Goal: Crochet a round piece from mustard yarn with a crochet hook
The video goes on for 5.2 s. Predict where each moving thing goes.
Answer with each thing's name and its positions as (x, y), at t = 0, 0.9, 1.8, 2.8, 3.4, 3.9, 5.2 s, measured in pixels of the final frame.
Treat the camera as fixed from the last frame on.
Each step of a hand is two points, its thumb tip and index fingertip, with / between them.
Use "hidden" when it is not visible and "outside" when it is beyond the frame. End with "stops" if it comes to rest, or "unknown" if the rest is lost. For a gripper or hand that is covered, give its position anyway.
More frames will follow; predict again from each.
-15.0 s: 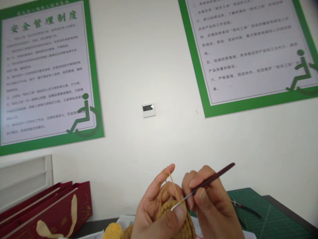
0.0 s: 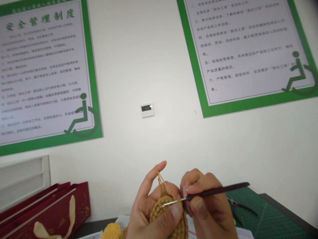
crochet hook with dark red handle: (207, 193) (200, 184) (191, 180) (177, 189) (185, 189) (190, 184) (203, 193)
round mustard crochet piece: (169, 219) (170, 222) (172, 220) (155, 230) (155, 230) (162, 224) (187, 214)
left hand: (180, 204)/(164, 162) (184, 223)/(180, 177) (184, 203)/(173, 167) (168, 206)/(156, 169) (171, 206)/(162, 171) (177, 203)/(166, 170) (188, 193)/(176, 171)
right hand: (198, 198)/(193, 197) (200, 172)/(195, 189) (188, 168)/(190, 193) (174, 179)/(178, 195) (182, 176)/(183, 207) (185, 173)/(185, 201) (191, 190)/(192, 192)

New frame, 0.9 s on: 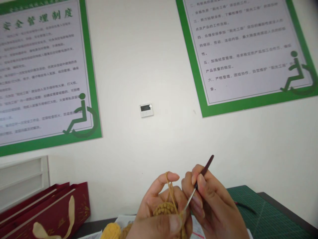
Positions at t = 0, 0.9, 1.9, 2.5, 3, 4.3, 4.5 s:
crochet hook with dark red handle: (198, 183) (190, 179) (175, 189) (184, 188) (189, 184) (202, 192) (201, 206)
round mustard crochet piece: (168, 222) (171, 219) (153, 230) (154, 230) (161, 224) (186, 213) (187, 222)
left hand: (181, 222)/(178, 177) (182, 202)/(171, 167) (166, 206)/(155, 169) (169, 206)/(160, 170) (176, 202)/(165, 169) (187, 192)/(175, 171) (184, 202)/(182, 194)
right hand: (198, 171)/(193, 188) (186, 168)/(189, 192) (173, 179)/(176, 194) (180, 176)/(181, 206) (183, 172)/(184, 201) (190, 189)/(190, 191) (190, 202)/(188, 201)

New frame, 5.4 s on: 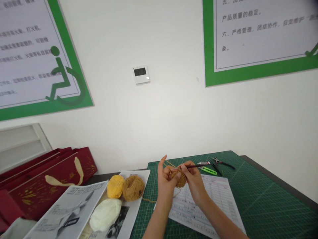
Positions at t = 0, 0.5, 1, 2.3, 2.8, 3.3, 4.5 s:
crochet hook with dark red handle: (190, 167) (188, 168) (188, 166) (193, 181) (194, 171) (190, 167) hidden
left hand: (175, 169)/(172, 161) (175, 169)/(174, 164) (174, 166)/(171, 157) (174, 167)/(176, 163) (173, 166)/(172, 160) (167, 165)/(170, 163) (171, 171)/(171, 167)
right hand: (182, 166)/(180, 166) (181, 167)/(179, 166) (182, 165)/(181, 166) (183, 174)/(181, 173) (185, 166)/(184, 167) (184, 165)/(181, 165) unknown

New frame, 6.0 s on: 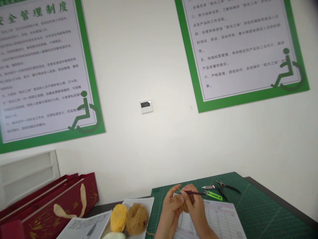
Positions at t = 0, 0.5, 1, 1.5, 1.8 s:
crochet hook with dark red handle: (190, 193) (191, 159) (190, 152) (192, 154) (196, 154)
round mustard crochet piece: (184, 204) (179, 169) (174, 167) (170, 171) (169, 170)
left hand: (179, 192)/(180, 187) (174, 160)/(173, 154) (175, 161)/(167, 149) (173, 167)/(165, 155) (172, 167)/(163, 155)
right hand: (184, 188)/(184, 192) (181, 158)/(180, 159) (180, 151)/(180, 153) (188, 155)/(185, 157) (190, 156)/(186, 157)

